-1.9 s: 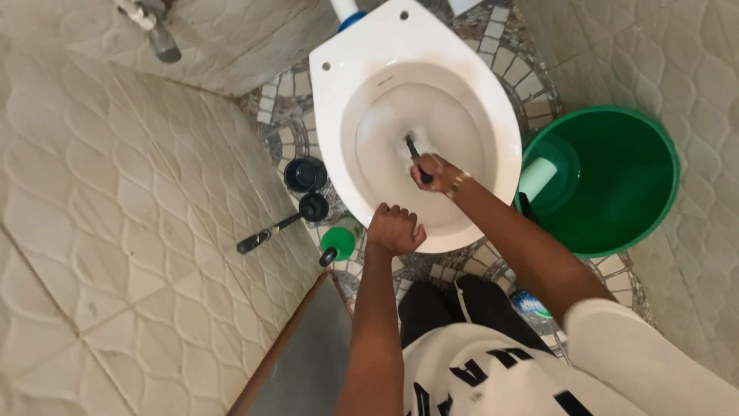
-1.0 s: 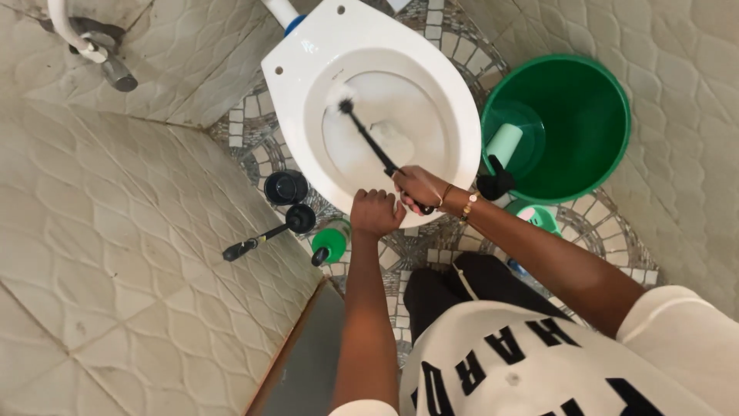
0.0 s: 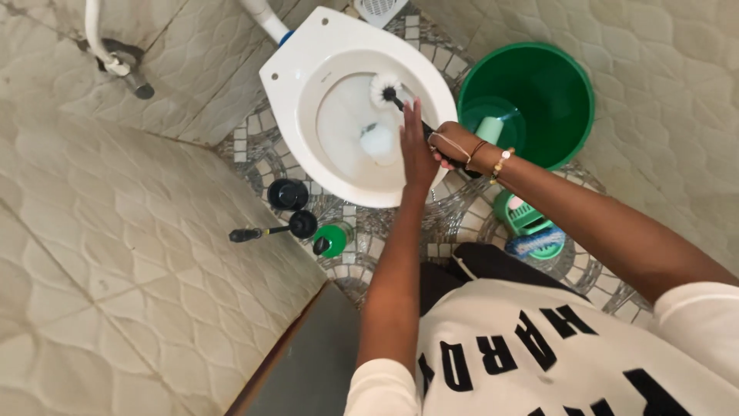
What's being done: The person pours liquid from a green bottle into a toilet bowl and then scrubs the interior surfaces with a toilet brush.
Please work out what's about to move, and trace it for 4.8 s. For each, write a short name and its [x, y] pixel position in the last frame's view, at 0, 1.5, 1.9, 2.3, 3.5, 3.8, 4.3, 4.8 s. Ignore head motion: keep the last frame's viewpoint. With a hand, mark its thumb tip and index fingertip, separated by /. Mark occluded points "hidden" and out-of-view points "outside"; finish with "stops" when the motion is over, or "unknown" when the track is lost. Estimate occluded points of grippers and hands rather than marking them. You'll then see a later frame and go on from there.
black toilet brush with white bristles: [425, 127] [401, 114] [419, 135] [418, 145] [382, 159] [414, 177] [394, 150] [407, 145]
left hand: [435, 135]/[412, 102] [389, 185]/[371, 166] [391, 208]/[360, 172] [399, 204]/[371, 169] [373, 182]/[359, 165] [383, 193]/[372, 183] [401, 213]/[397, 189] [406, 212]/[398, 190]
right hand: [431, 139]/[435, 154] [398, 121]/[414, 130] [462, 64]/[463, 84] [471, 85]/[471, 106] [401, 177]/[402, 180] [446, 177]/[451, 183] [417, 166]/[417, 158] [433, 154]/[438, 152]

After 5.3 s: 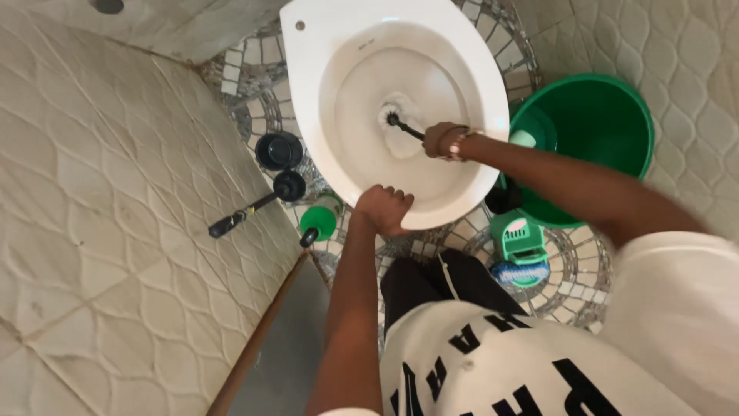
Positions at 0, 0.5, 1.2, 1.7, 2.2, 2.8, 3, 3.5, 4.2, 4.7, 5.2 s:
black toilet brush with white bristles: [415, 133] [431, 147] [400, 123] [421, 136] [443, 105] [445, 96] [436, 106] [386, 151] [410, 128] [447, 163] [418, 125]
left hand: [409, 232]/[402, 202] [410, 232]/[400, 204] [410, 232]/[401, 203] [412, 232]/[398, 206] [413, 231]/[397, 205] [413, 230]/[399, 202] [413, 232]/[399, 204] [413, 221]/[406, 188] [414, 233]/[399, 205] stops
right hand: [439, 151]/[445, 153] [455, 168]/[464, 164] [415, 146]/[421, 148] [435, 143]/[439, 148] [471, 116]/[481, 121] [468, 101]/[477, 106] [458, 124]/[459, 129] [394, 164]/[387, 178] [441, 159]/[442, 152] [480, 179]/[482, 180] [452, 149]/[446, 138]

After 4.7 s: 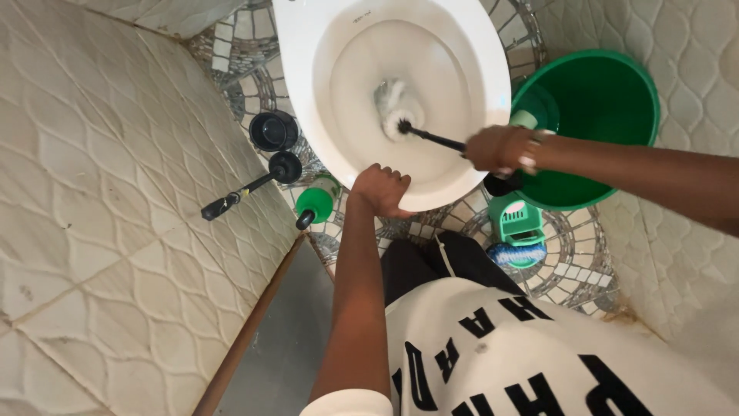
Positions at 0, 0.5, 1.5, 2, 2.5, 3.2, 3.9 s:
black toilet brush with white bristles: [445, 142] [415, 103] [407, 95] [445, 143] [408, 106] [422, 158] [408, 190]
left hand: [411, 215]/[394, 188] [413, 215]/[398, 186] [411, 217]/[393, 189] [410, 216]/[393, 188] [409, 217]/[392, 188] [407, 215]/[404, 174] [409, 186]/[405, 159]
right hand: [477, 159]/[479, 160] [449, 128]/[444, 117] [439, 126]/[430, 108] [476, 160]/[486, 154] [445, 126]/[439, 117] [434, 170]/[449, 194] [427, 210]/[436, 227]

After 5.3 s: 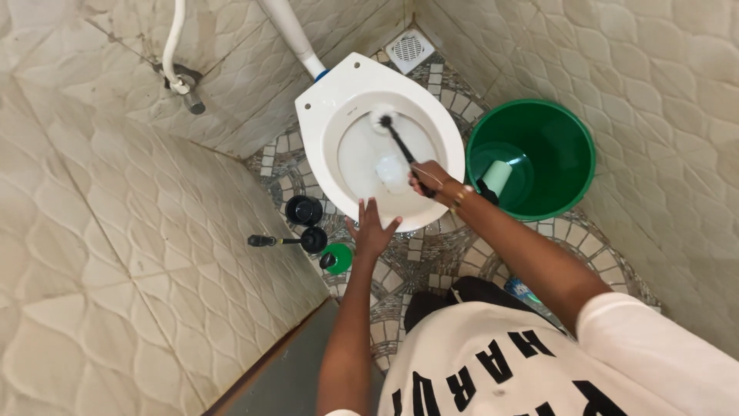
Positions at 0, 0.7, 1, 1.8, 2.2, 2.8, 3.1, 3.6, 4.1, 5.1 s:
black toilet brush with white bristles: [404, 150] [428, 178] [426, 168] [430, 183] [413, 214] [430, 159] [426, 174] [400, 199] [398, 204] [428, 151]
left hand: [403, 220]/[372, 197] [426, 178]/[435, 168] [430, 176]/[432, 172] [439, 186]/[433, 186] [415, 230]/[406, 209] [407, 228]/[385, 209] [412, 225]/[389, 202] [402, 218]/[388, 198] [401, 220]/[390, 200] [423, 229]/[389, 202]
right hand: [411, 166]/[412, 179] [428, 180]/[422, 191] [436, 168]/[437, 154] [450, 160]/[454, 158] [388, 244]/[390, 242] [431, 99]/[434, 113] [441, 128]/[441, 137] [367, 236]/[366, 228] [370, 240]/[367, 230] [432, 94]/[432, 102]

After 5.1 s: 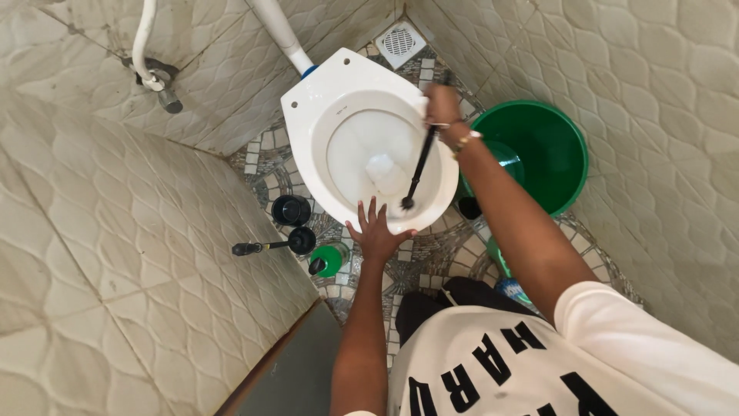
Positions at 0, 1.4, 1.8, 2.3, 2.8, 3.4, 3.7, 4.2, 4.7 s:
black toilet brush with white bristles: [424, 154] [411, 207] [370, 191] [426, 167] [374, 168] [376, 179] [378, 167] [388, 167] [418, 179]
left hand: [418, 235]/[383, 206] [415, 211]/[404, 206] [383, 208]/[367, 186] [374, 213]/[369, 209] [383, 214]/[376, 224] [387, 217]/[379, 224] stops
right hand: [428, 94]/[428, 103] [457, 212]/[449, 207] [387, 207]/[391, 217] [439, 190]/[441, 199] [393, 197]/[396, 202] [395, 198]/[399, 209] [390, 180]/[393, 186] [395, 182]/[398, 184] [449, 181]/[445, 175]

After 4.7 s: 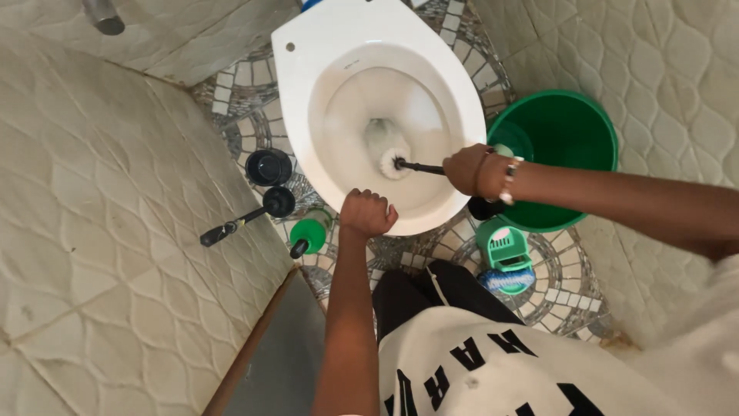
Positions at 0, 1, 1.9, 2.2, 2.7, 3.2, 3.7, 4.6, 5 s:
black toilet brush with white bristles: [430, 169] [409, 162] [376, 135] [404, 124] [397, 127] [416, 119] [392, 137] [397, 159] [433, 211]
right hand: [465, 179]/[461, 170] [433, 180]/[430, 169] [377, 138]/[380, 139] [430, 119]/[432, 122] [413, 123]/[424, 127] [437, 117]/[445, 120] [408, 151]/[412, 161] [418, 179]/[423, 177] [467, 231]/[471, 227]

